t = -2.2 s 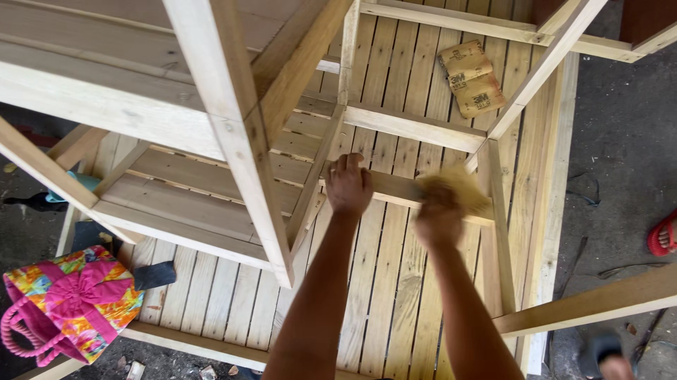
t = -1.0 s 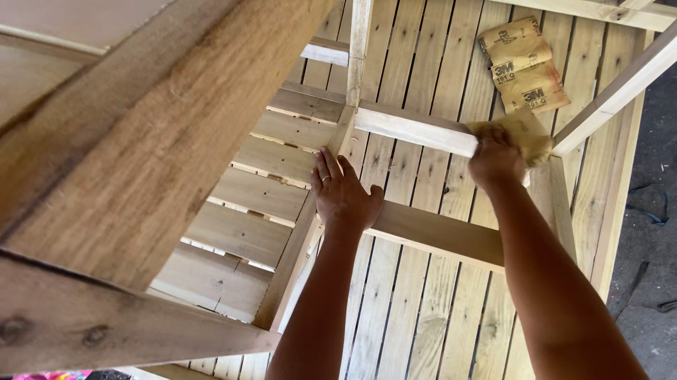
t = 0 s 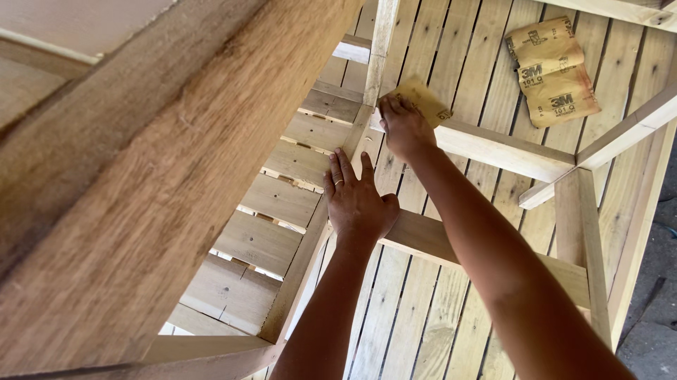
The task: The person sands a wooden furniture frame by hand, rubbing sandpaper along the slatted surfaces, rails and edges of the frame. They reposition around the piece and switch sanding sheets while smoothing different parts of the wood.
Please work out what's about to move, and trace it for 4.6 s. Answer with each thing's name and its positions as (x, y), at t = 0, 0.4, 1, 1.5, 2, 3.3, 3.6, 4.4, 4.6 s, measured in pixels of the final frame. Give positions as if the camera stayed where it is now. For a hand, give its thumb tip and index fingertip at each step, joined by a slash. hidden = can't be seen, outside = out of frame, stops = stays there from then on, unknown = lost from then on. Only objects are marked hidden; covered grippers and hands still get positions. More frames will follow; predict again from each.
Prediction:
folded sandpaper sheet, tan back and dark grit: (417, 101) (446, 113) (521, 136) (538, 135) (412, 111) (404, 108) (549, 147) (409, 108) (407, 104)
left hand: (384, 195)/(359, 151) (381, 195)/(364, 183) (376, 198)/(363, 189) (374, 198)/(361, 188) (370, 197)/(353, 170) (371, 205)/(347, 150) (375, 201)/(349, 146) (377, 201)/(353, 163) (379, 201)/(358, 156)
right hand: (381, 115)/(384, 91) (425, 137)/(409, 111) (474, 140)/(459, 122) (523, 156)/(520, 139) (415, 128)/(410, 114) (384, 118)/(377, 102) (501, 138)/(509, 122) (377, 124)/(382, 99) (383, 124)/(388, 99)

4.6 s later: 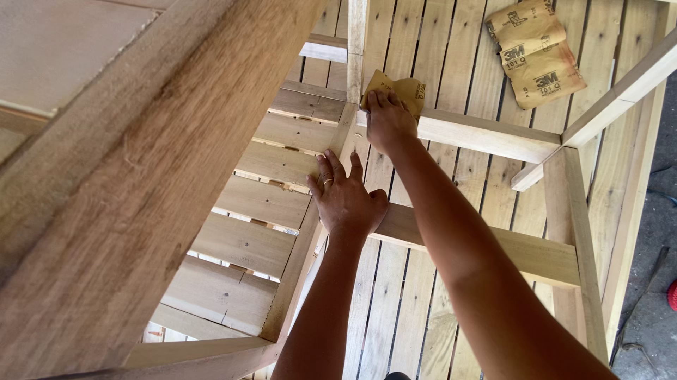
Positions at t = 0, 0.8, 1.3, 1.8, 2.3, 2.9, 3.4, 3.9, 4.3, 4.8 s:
folded sandpaper sheet, tan back and dark grit: (395, 96) (403, 99) (438, 105) (504, 114) (533, 119) (447, 90) (382, 107) (381, 103) (393, 114) (383, 114)
left hand: (374, 196)/(350, 153) (375, 195)/(350, 148) (375, 195)/(353, 150) (376, 195)/(360, 161) (376, 194)/(361, 161) (382, 193)/(364, 160) stops
right hand: (372, 119)/(376, 93) (374, 113)/(378, 93) (421, 119)/(419, 106) (469, 118)/(458, 117) (494, 116)/(508, 106) (457, 136)/(431, 106) (426, 139)/(396, 129) (418, 133)/(392, 119) (430, 140)/(405, 129) (415, 137)/(391, 123)

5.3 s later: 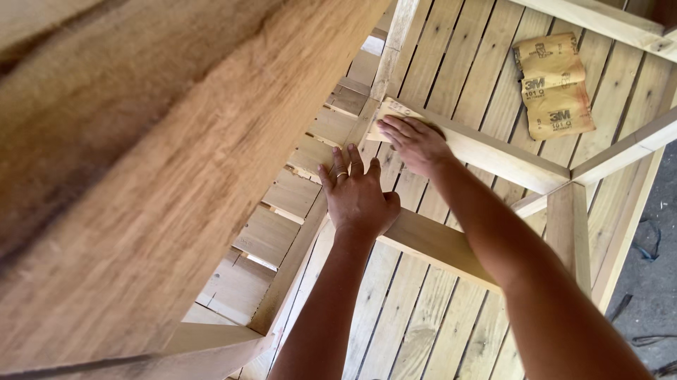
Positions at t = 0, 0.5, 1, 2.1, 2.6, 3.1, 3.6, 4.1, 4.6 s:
folded sandpaper sheet, tan back and dark grit: (394, 117) (394, 113) (392, 118) (469, 68) (453, 188) (470, 136) (489, 146) (445, 131) (438, 135)
left hand: (385, 197)/(373, 162) (382, 199)/(369, 162) (378, 196)/(365, 160) (379, 193)/(368, 159) (422, 202)/(419, 138) (457, 153)/(479, 135) (461, 169)/(497, 177) (430, 168)/(468, 168) (424, 168)/(455, 173)
right hand: (419, 150)/(398, 132) (421, 152)/(402, 131) (417, 154)/(399, 133) (467, 107)/(458, 81) (459, 192)/(455, 190) (532, 192)/(552, 196) (533, 183)/(543, 194) (531, 185)/(537, 198) (534, 185)/(538, 200)

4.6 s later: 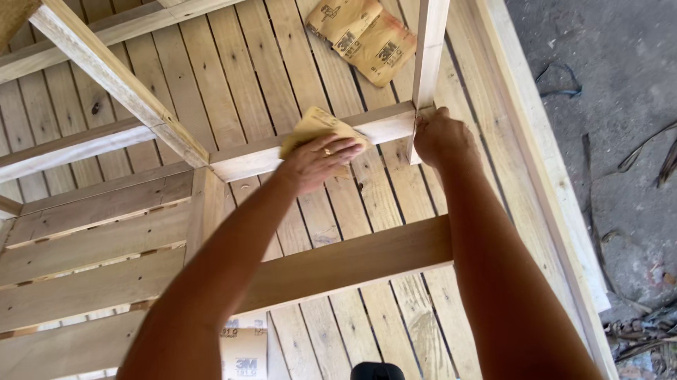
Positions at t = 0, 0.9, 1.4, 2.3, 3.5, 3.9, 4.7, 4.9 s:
folded sandpaper sheet, tan back and dark grit: (320, 133) (308, 139) (321, 131) (329, 124) (310, 125) (349, 119) stops
left hand: (331, 167)/(360, 153) (331, 156)/(358, 139) (336, 159)/(364, 141) (348, 154)/(373, 135) (315, 158)/(355, 145) (359, 152)/(390, 136) (359, 153)/(389, 135) (359, 146)/(394, 128)

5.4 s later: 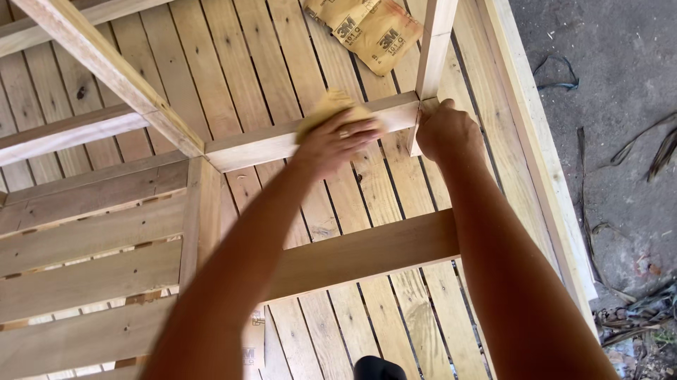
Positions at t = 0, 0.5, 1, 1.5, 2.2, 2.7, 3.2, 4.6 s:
folded sandpaper sheet, tan back and dark grit: (336, 116) (302, 122) (342, 112) (272, 140) (246, 138) (70, 68) (51, 71) (103, 147)
left hand: (341, 160)/(369, 142) (307, 159)/(339, 144) (337, 139)/(371, 128) (248, 153)/(270, 136) outside outside outside outside
right hand: (422, 110)/(444, 118) (422, 109)/(442, 117) (423, 107)/(444, 115) (423, 95)/(445, 99) (226, 173)/(222, 144) (41, 84)/(30, 91) (5, 97)/(46, 71) (69, 152)/(85, 138)

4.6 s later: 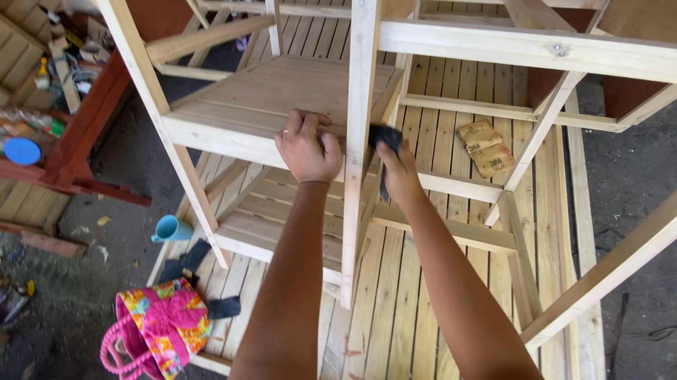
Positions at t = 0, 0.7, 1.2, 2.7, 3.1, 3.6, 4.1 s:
folded sandpaper sheet, tan back and dark grit: (385, 142) (397, 123) (402, 132) (381, 161) (376, 137) (368, 124) (366, 140)
left hand: (323, 134)/(328, 126) (336, 128)/(338, 125) (343, 128)/(342, 125) (323, 145)/(326, 140) (317, 145)/(322, 143) (315, 148)/(321, 147) (311, 147)/(319, 147)
right hand: (381, 139)/(377, 138) (391, 133)/(384, 133) (398, 136)/(387, 132) (379, 160)/(374, 142) (365, 151)/(352, 153) (371, 128)/(362, 122) (365, 148)/(363, 138)

